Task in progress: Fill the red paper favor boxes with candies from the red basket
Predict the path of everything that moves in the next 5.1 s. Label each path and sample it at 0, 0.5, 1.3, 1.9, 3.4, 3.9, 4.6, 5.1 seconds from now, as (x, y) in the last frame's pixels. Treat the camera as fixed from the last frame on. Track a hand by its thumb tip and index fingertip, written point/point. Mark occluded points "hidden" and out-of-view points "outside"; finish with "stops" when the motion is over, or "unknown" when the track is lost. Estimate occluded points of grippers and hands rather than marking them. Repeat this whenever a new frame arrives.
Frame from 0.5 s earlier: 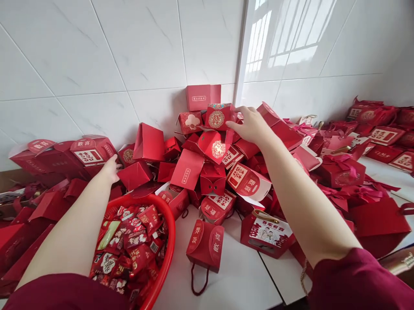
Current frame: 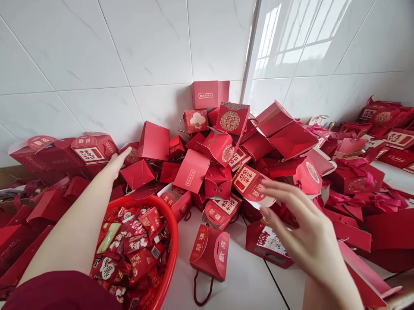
small red box with cord handle: (210, 251) (210, 251) (210, 251) (210, 251) (210, 251) (210, 251) (211, 263) (222, 273)
plain red open box: (154, 141) (162, 142) (167, 198) (125, 247) (168, 130) (175, 150) stops
small red box with gold medallion: (137, 174) (137, 174) (137, 174) (135, 161) (160, 178) stops
left hand: (137, 144)/(129, 152) (150, 140)/(147, 147) (133, 151)/(140, 161) (123, 157)/(131, 158) (136, 152)/(140, 154) unknown
right hand: (266, 210)/(260, 194) (278, 238)/(268, 225) (263, 240)/(257, 232) (148, 267)/(140, 229) (182, 121)/(177, 126) (166, 163)/(171, 160) (218, 294)/(210, 246) (233, 303)/(239, 276)

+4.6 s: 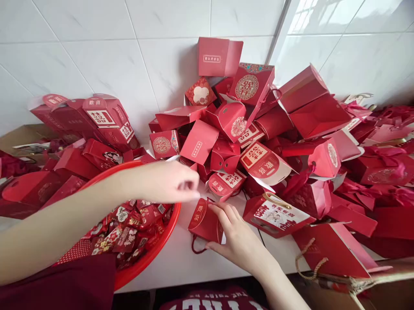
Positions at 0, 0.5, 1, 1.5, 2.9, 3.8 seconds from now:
small red box with cord handle: (207, 221) (216, 230) (206, 232) (209, 231) (212, 220) (127, 130)
left hand: (197, 195)/(190, 196) (208, 231)/(208, 224) (192, 222)/(211, 211) (205, 216)/(209, 212) (199, 245)/(223, 191) (132, 141)/(131, 119)
right hand: (210, 244)/(207, 208) (222, 251)/(230, 233) (220, 244)/(225, 243) (225, 236)/(230, 234) (244, 225)/(243, 215) (229, 230)/(224, 224)

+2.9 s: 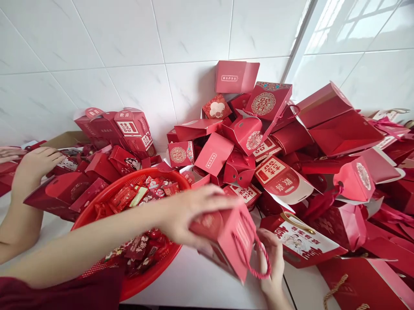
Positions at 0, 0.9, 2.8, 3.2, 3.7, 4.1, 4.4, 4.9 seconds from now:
small red favor box with white lining: hidden hidden hidden (143, 161) (156, 135) (227, 227) (226, 254) (225, 232)
small red box with cord handle: (226, 234) (150, 139) (159, 150) stops
left hand: (214, 258)/(241, 203) (153, 149)/(154, 128) unknown
right hand: (260, 245)/(259, 232) (243, 247)/(238, 241) (240, 241)/(237, 239) (238, 244)/(236, 241) (242, 243)/(239, 237) (263, 268)/(252, 226) (245, 236)/(235, 228) (240, 234)/(234, 230)

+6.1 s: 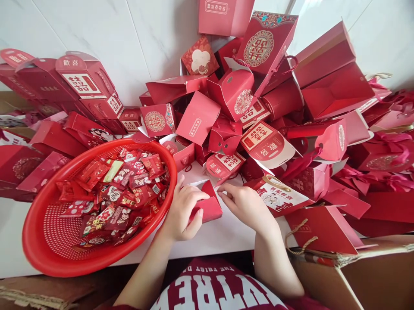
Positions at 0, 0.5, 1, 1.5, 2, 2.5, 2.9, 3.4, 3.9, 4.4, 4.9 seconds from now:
small red favor box with white lining: (207, 202) (203, 205) (215, 201) (211, 205) (209, 208) (205, 201) (208, 198) (207, 198) (209, 200) (205, 199) (201, 210)
left hand: (201, 210)/(209, 201) (200, 227)/(197, 221) (198, 216)/(205, 215) (211, 221)/(209, 213) (211, 223)/(202, 227) (216, 221)/(205, 215) (209, 209)/(198, 196) (204, 210)/(197, 190) (210, 221)/(197, 199) (202, 211)/(195, 193) (206, 214)/(201, 194)
right hand: (222, 194)/(219, 196) (201, 223)/(209, 218) (216, 207)/(220, 209) (210, 209)/(211, 210) (234, 202)/(228, 200) (221, 202)/(223, 211) (228, 197)/(234, 216) (223, 194)/(228, 209) (224, 201)/(230, 215) (221, 190)/(232, 205) (150, 177)/(145, 175)

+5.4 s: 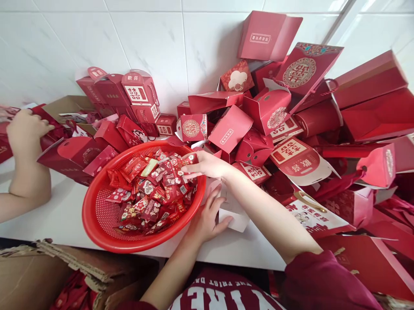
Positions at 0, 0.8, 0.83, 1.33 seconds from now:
right hand: (181, 170)/(178, 166) (244, 184)/(240, 179) (246, 183)/(241, 179) (225, 175)/(216, 175)

